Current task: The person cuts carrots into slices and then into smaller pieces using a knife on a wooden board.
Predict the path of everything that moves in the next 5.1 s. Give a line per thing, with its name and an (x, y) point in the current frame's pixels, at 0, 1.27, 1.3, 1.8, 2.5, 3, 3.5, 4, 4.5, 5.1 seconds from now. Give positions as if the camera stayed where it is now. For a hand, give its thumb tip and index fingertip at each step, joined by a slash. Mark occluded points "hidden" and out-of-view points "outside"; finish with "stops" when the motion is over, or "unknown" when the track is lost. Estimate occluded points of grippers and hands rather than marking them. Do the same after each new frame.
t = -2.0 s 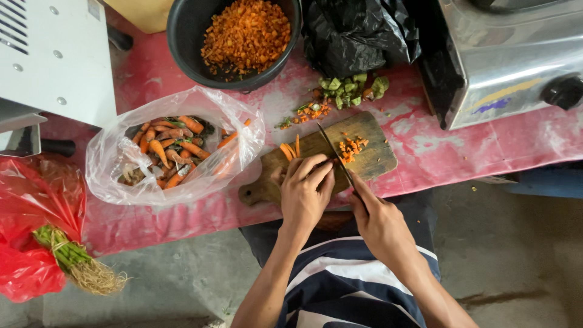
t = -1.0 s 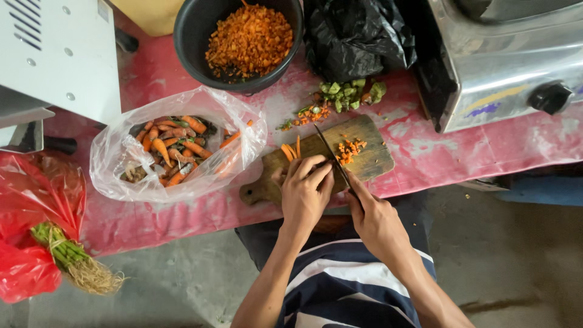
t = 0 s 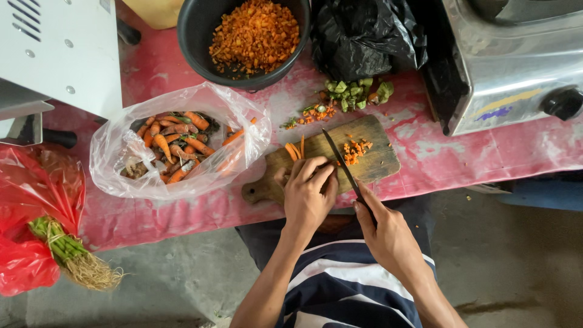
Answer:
black-handled knife: (346, 169) (343, 170) (343, 170) (360, 168) (366, 167) (358, 173) (375, 188) (372, 177) (340, 191) (368, 171)
thin carrot strips: (302, 146) (302, 146) (302, 146) (302, 146) (303, 156) (300, 162) (300, 162) (306, 173) (303, 160) (330, 170)
slender carrot stick: (297, 150) (297, 150) (297, 150) (297, 150) (296, 158) (296, 168) (296, 168) hidden hidden hidden
left hand: (333, 175)/(332, 168) (331, 171)/(329, 166) (330, 171)/(328, 165) (324, 169)/(318, 161) (324, 187)/(313, 169) (352, 187)/(359, 166) (376, 190)/(374, 166) (326, 159)/(315, 145) (307, 176)/(300, 169) (322, 184)/(321, 178)
right hand: (356, 205)/(358, 181) (353, 204)/(354, 178) (354, 204)/(354, 178) (368, 204)/(373, 179) (375, 203)/(377, 179) (368, 212)/(372, 183) (377, 217)/(383, 186) (379, 217)/(385, 188) (355, 226)/(355, 208) (377, 208)/(375, 189)

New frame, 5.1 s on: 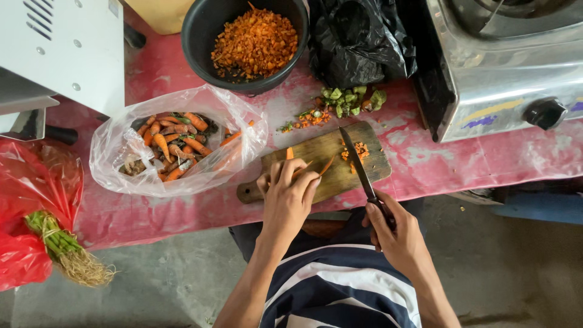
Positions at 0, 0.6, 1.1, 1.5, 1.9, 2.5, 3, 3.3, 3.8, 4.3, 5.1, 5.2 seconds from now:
black-handled knife: (361, 171) (355, 182) (352, 174) (344, 170) (350, 174) (347, 170) (345, 170) (341, 169) (341, 169) (340, 168) (344, 173) (345, 170)
left hand: (316, 182)/(316, 177) (310, 182)/(327, 166) (312, 183)/(328, 169) (314, 183)/(330, 168) (315, 181)/(330, 168) (315, 178)/(330, 167) (318, 175)/(328, 167) (323, 175)/(330, 168) (325, 175)/(330, 168) (324, 175)/(329, 167) stops
right hand: (369, 207)/(367, 190) (364, 218)/(369, 194) (361, 208)/(366, 188) (353, 202)/(356, 177) (359, 208)/(363, 184) (356, 205)/(358, 182) (355, 205)/(358, 182) (349, 201)/(352, 178) (350, 200)/(352, 178) (346, 196)/(349, 171) (353, 205)/(356, 183) (352, 205)/(356, 183)

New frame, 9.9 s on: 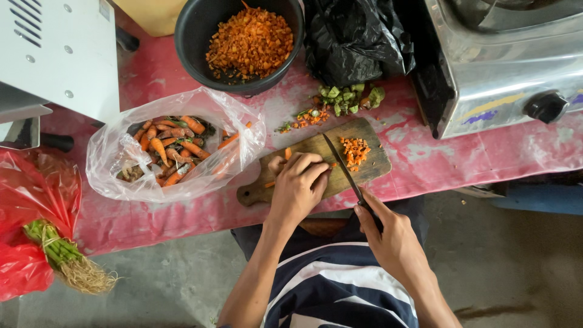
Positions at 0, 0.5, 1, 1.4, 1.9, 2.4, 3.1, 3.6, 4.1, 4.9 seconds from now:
black-handled knife: (347, 173) (347, 175) (345, 176) (342, 174) (343, 175) (339, 171) (355, 161) (359, 171) (359, 171) (353, 173)
slender carrot stick: hidden hidden hidden hidden hidden hidden (280, 181) (280, 181) (294, 164) (326, 170)
left hand: (327, 174)/(327, 167) (326, 175)/(329, 168) (325, 175)/(328, 168) (324, 175)/(327, 169) (324, 176)/(327, 169) (327, 175)/(328, 169) (334, 188)/(354, 164) (334, 180)/(346, 152) (302, 176)/(294, 161) (316, 180)/(321, 171)
right hand: (357, 211)/(362, 187) (356, 211)/(363, 189) (355, 213)/(361, 191) (352, 213)/(359, 190) (352, 213)/(359, 190) (349, 206)/(351, 181) (361, 200)/(367, 178) (362, 201)/(370, 175) (370, 209)/(374, 188) (364, 214)/(368, 190)

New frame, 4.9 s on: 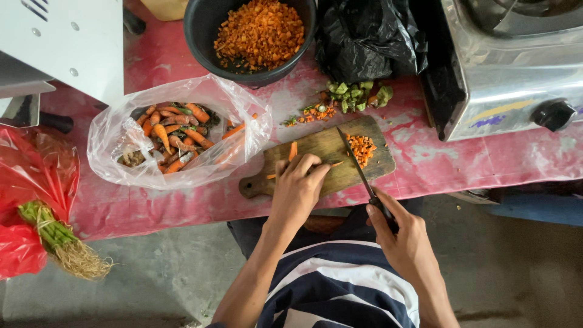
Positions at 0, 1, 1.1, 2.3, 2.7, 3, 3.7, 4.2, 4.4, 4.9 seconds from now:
black-handled knife: (360, 169) (353, 173) (353, 169) (349, 164) (352, 170) (353, 168) (351, 172) (355, 172) (352, 167) (348, 165)
left hand: (322, 175)/(328, 166) (332, 169)/(335, 161) (333, 170)/(337, 161) (332, 170)/(335, 162) (331, 169)/(336, 161) stops
right hand: (369, 211)/(374, 188) (362, 209)/(369, 188) (360, 205)/(366, 184) (356, 197)/(360, 175) (359, 203)/(365, 183) (361, 203)/(365, 181) (357, 206)/(362, 181) (362, 207)/(367, 182) (359, 199)/(364, 173) (356, 199)/(358, 171)

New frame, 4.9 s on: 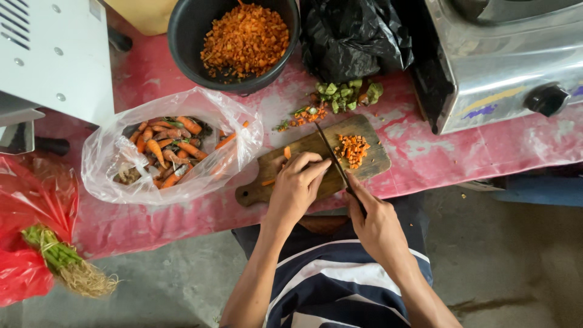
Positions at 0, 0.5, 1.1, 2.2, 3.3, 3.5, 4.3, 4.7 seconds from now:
right hand: (349, 199)/(349, 171) (350, 201)/(353, 175) (351, 200)/(352, 173) (353, 196)/(356, 173) (354, 205)/(359, 179) (352, 203)/(357, 181) (350, 199)/(351, 176) (355, 201)/(358, 178)

